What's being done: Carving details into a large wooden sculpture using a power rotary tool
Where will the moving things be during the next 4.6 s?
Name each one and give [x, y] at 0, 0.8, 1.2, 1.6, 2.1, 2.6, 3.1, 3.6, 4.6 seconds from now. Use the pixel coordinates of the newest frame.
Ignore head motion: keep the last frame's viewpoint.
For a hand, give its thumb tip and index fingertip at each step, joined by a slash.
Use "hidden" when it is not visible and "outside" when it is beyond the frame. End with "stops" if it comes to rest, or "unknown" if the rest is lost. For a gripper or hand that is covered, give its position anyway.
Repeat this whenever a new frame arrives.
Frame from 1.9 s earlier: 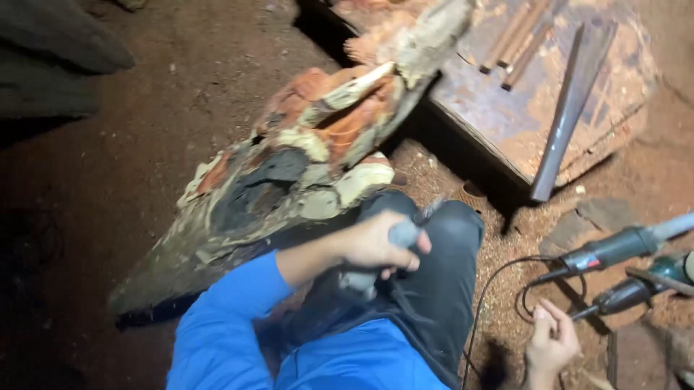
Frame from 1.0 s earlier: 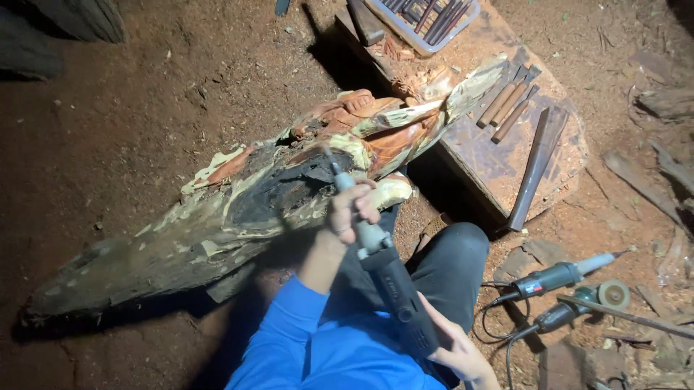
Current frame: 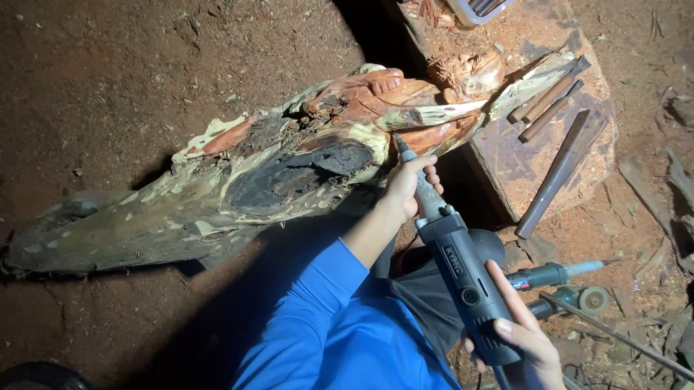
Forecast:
dark gray rotary die grinder with silver neck: [448, 241] [458, 251] [508, 219] [492, 190] [495, 192] [502, 197] [508, 205] [504, 205] [502, 207]
left hand: [430, 158]/[430, 163] [429, 171]/[435, 166] [433, 148]/[454, 137] [414, 144]/[420, 153] [414, 144]/[427, 137] [425, 149]/[444, 127] [435, 155]/[448, 133] stops
right hand: [500, 326]/[486, 265] [520, 337]/[505, 282] [595, 291]/[585, 241] [585, 247]/[565, 195] [586, 246]/[567, 195] [594, 252]/[574, 200] [601, 263]/[582, 210] [588, 261]/[573, 215] [591, 265]/[574, 214]

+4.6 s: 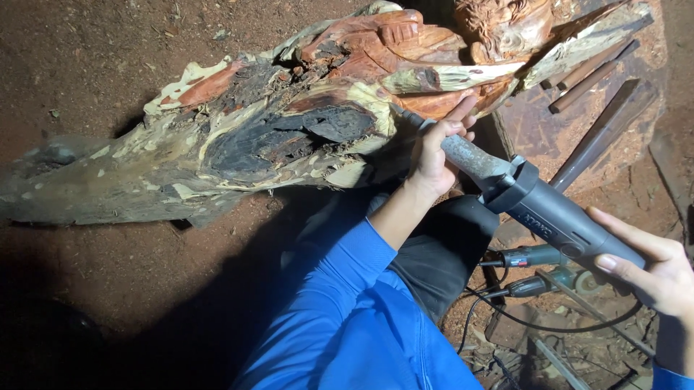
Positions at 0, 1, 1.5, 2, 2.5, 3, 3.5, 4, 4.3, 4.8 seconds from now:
dark gray rotary die grinder with silver neck: [520, 193] [519, 193] [519, 196] [513, 195] [485, 248] [491, 207] [484, 213] [471, 224] [467, 223] [461, 226]
left hand: [456, 126]/[474, 101] [457, 124]/[472, 100] [458, 125]/[473, 105] [456, 118]/[461, 117] [462, 140]/[452, 133] [459, 112]/[458, 116] [455, 117]/[455, 122] [454, 129]/[454, 136] [452, 128]/[449, 136] [447, 132]/[448, 137]
right hand: [599, 267]/[595, 210] [599, 265]/[594, 210] [595, 269]/[592, 210] [583, 274]/[582, 213] [523, 359]/[545, 299] [549, 311]/[558, 251] [534, 321]/[554, 259] [514, 337]/[532, 278] [509, 335]/[527, 276] [497, 341]/[519, 281]

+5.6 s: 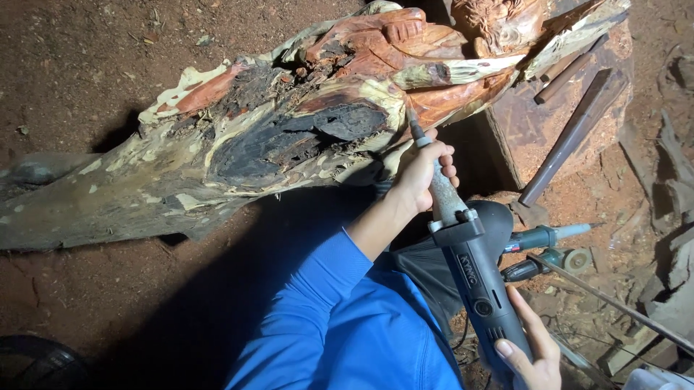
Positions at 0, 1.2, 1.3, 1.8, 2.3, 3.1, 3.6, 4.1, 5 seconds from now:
dark gray rotary die grinder with silver neck: [462, 242] [443, 251] [443, 249] [444, 245] [441, 249] [440, 249] [443, 246] [479, 237] [481, 224]
left hand: [446, 150]/[437, 128] [448, 159]/[453, 165] [446, 140]/[442, 150] [437, 145]/[438, 133] [434, 151]/[430, 122] [434, 159]/[430, 125] [437, 160]/[435, 131] [465, 147]/[451, 122] [455, 138]/[449, 105]
right hand: [498, 349]/[511, 292] [464, 337]/[468, 277] [465, 337]/[469, 275] [473, 334]/[477, 269] [471, 335]/[471, 270] [467, 330]/[465, 268] [472, 312]/[465, 257] [504, 318]/[507, 259] [512, 305]/[521, 245]

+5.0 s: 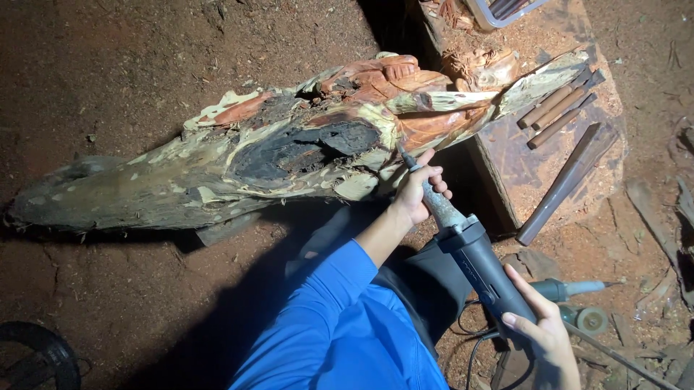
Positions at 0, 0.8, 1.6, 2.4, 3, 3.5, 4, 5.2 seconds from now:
dark gray rotary die grinder with silver neck: [467, 246] [460, 245] [453, 247] [454, 247] [450, 248] [450, 245] [451, 244] [457, 245]
right hand: [505, 324]/[508, 266] [498, 318]/[495, 265] [483, 324]/[487, 269] [482, 317]/[485, 267] [481, 309]/[478, 263] [482, 310]/[477, 264] [486, 314]/[481, 266] [481, 320]/[490, 270]

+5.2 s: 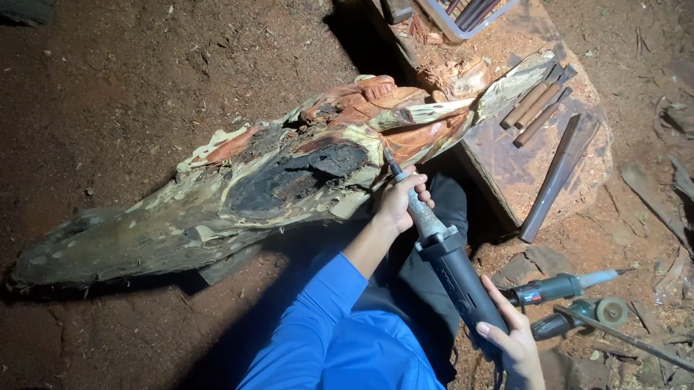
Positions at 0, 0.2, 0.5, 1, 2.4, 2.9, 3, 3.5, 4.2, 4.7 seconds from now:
dark gray rotary die grinder with silver neck: [446, 257] [443, 256] [441, 257] [440, 255] [443, 248] [439, 247] [437, 247] [469, 256] [482, 200] [482, 193]
left hand: [420, 178]/[415, 164] [423, 179]/[415, 166] [422, 182]/[413, 164] [419, 185]/[408, 164] [429, 184]/[414, 169] [423, 184]/[411, 165] [421, 182]/[412, 164] [443, 178]/[454, 167] [426, 139]/[427, 141] [425, 138]/[424, 148]
right hand: [480, 331]/[483, 278] [478, 331]/[479, 278] [480, 329]/[477, 276] [482, 318]/[473, 271] [477, 295]/[468, 252] [476, 301]/[462, 261] [474, 303]/[463, 260] [511, 337]/[510, 281] [548, 264]/[534, 212] [561, 250]/[548, 203]

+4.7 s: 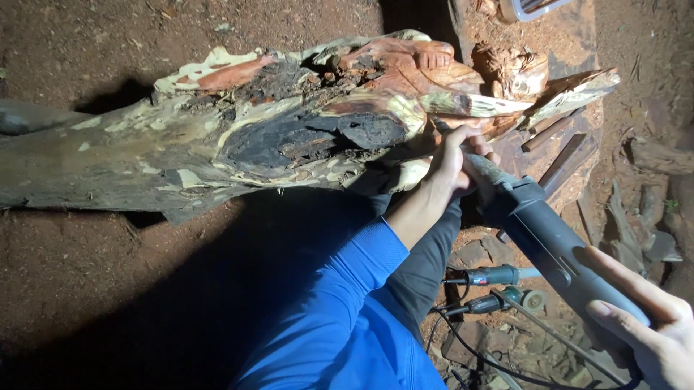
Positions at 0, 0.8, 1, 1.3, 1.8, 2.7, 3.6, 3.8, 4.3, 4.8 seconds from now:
dark gray rotary die grinder with silver neck: [524, 214] [523, 216] [525, 219] [523, 223] [533, 238] [525, 233] [520, 242] [520, 242] [525, 251] [509, 228]
left hand: [475, 125]/[470, 137] [474, 135]/[468, 143] [476, 136]/[469, 144] [478, 142]/[470, 148] [488, 147]/[485, 160] [475, 149]/[474, 151] [474, 162]/[473, 153] [476, 162]/[475, 160] [486, 175]/[480, 175] [464, 145]/[462, 153]
right hand: [595, 307]/[593, 252] [594, 316]/[593, 261] [595, 319]/[596, 264] [591, 323]/[593, 267] [595, 347]/[601, 287] [594, 332]/[591, 276] [585, 336]/[582, 280] [586, 336]/[582, 281] [584, 340]/[585, 288] [563, 330]/[568, 272]

